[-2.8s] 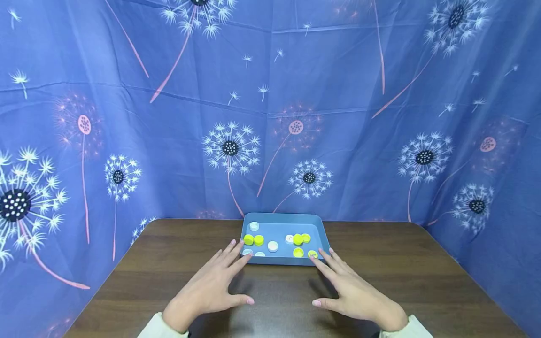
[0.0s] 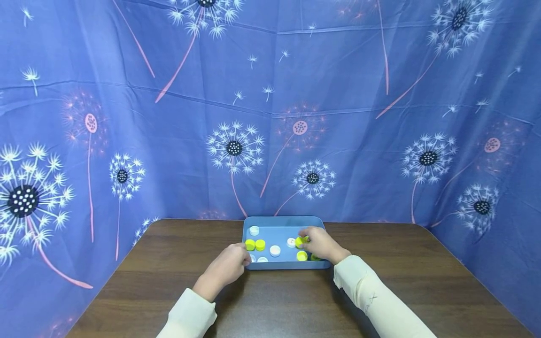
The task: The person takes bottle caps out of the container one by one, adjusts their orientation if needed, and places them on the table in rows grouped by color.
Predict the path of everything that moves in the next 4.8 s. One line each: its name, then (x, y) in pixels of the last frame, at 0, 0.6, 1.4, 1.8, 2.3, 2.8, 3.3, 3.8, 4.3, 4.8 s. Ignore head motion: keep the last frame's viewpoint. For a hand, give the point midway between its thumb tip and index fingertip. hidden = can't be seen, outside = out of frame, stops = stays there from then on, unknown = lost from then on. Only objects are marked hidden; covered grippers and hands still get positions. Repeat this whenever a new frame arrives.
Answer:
plain yellow bottle cap: (299, 242) (298, 243) (297, 240) (290, 243) (273, 268) (270, 288) stops
right hand: (305, 243) (301, 246) (302, 244) (296, 248) (276, 274) (274, 294) (274, 297) (274, 295) (276, 294) (277, 279)

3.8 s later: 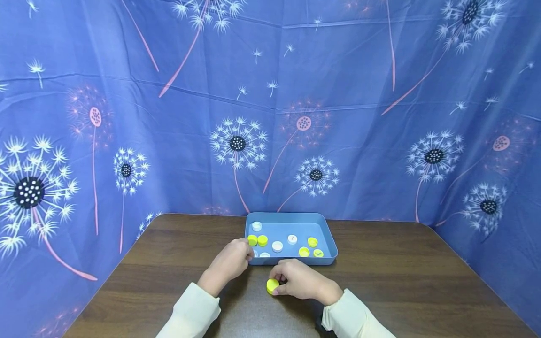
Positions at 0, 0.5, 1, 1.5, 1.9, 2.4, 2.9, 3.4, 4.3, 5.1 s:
right hand: (276, 291) (277, 290) (279, 275) (301, 241) (317, 238) (317, 242) (317, 246) (318, 246) (316, 247) (316, 239)

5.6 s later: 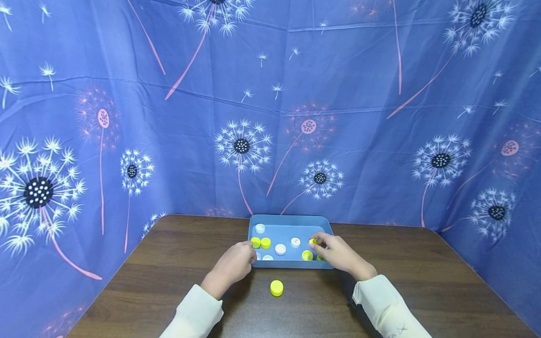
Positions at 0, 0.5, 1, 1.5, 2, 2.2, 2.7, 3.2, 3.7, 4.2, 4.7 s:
yellow bottle cap with green print: (313, 242) (302, 255) (298, 276) (294, 285) (294, 290) stops
right hand: (315, 246) (304, 261) (301, 281) (297, 292) (300, 294) (299, 295) (299, 292) (300, 270) (314, 253) (310, 253) (313, 257)

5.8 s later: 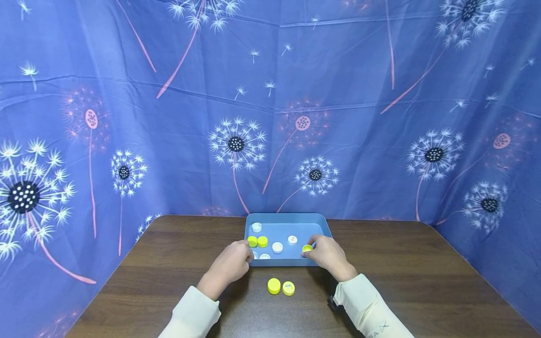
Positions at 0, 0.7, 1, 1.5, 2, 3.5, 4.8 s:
yellow bottle cap with green print: (307, 249) (310, 242) (312, 239) (311, 241) (311, 246) (304, 287) (306, 288)
right hand: (311, 253) (315, 245) (312, 239) (314, 244) (313, 249) (309, 293) (309, 294)

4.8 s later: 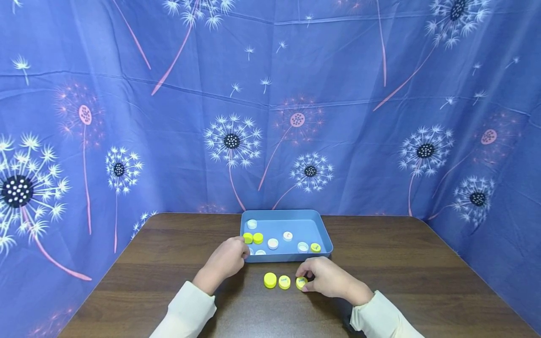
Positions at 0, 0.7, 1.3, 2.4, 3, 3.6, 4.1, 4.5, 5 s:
yellow bottle cap with green print: (315, 247) (315, 247) (315, 247) (315, 247) (314, 247) (314, 247) (314, 246) (314, 243) (317, 236)
right hand: (305, 288) (308, 273) (316, 248) (322, 248) (321, 250) (320, 252) (320, 250) (320, 248) (322, 239)

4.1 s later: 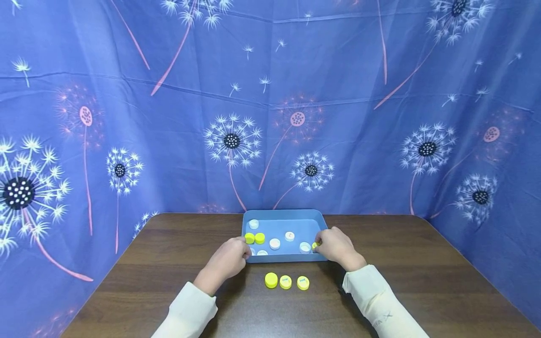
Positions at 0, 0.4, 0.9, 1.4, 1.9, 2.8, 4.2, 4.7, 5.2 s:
yellow bottle cap with green print: (314, 246) (315, 243) (318, 235) (322, 243) (319, 263) (319, 283) stops
right hand: (321, 250) (321, 248) (323, 239) (326, 246) (323, 267) (324, 288) (321, 285) (316, 268) (291, 244)

